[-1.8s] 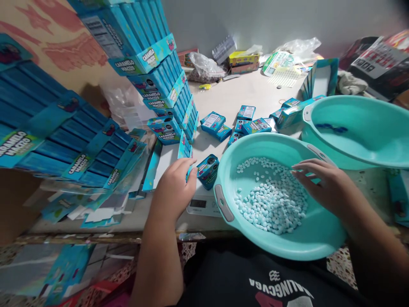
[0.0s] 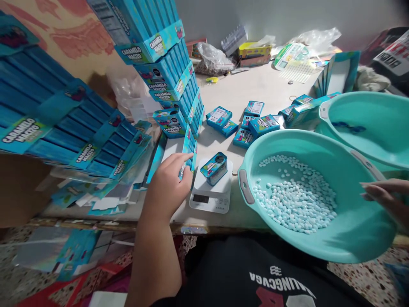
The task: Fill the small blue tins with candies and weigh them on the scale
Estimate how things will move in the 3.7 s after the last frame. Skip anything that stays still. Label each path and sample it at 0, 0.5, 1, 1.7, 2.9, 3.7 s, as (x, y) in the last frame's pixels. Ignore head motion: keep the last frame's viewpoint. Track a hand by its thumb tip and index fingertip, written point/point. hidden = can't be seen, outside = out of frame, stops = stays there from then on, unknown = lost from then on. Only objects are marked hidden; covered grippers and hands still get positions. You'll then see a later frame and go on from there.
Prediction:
small blue candy tin: (214, 168) (214, 168) (215, 168) (252, 140) (211, 164) (211, 164)
teal plastic basin of candies: (302, 194) (311, 192) stops
left hand: (187, 166)/(195, 155) (187, 164)/(195, 155) (210, 169)/(205, 153) (240, 148)/(255, 131) (181, 154)/(172, 139) (192, 153)/(189, 136)

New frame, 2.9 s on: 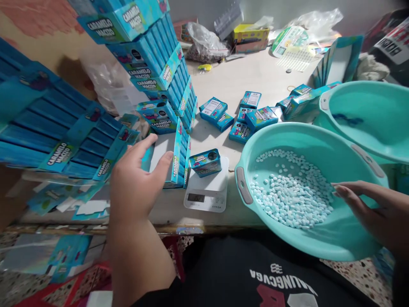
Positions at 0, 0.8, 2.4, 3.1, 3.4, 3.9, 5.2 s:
small blue candy tin: (205, 163) (205, 163) (205, 163) (205, 163) (205, 163) (208, 161) (151, 102)
left hand: (171, 153)/(160, 136) (183, 152)/(178, 133) unknown
right hand: (338, 193)/(335, 189) (315, 203)/(307, 191) (219, 146)/(208, 149) (304, 199)/(296, 199) (303, 200)/(295, 198) (303, 199)/(294, 196) (297, 193)/(288, 194)

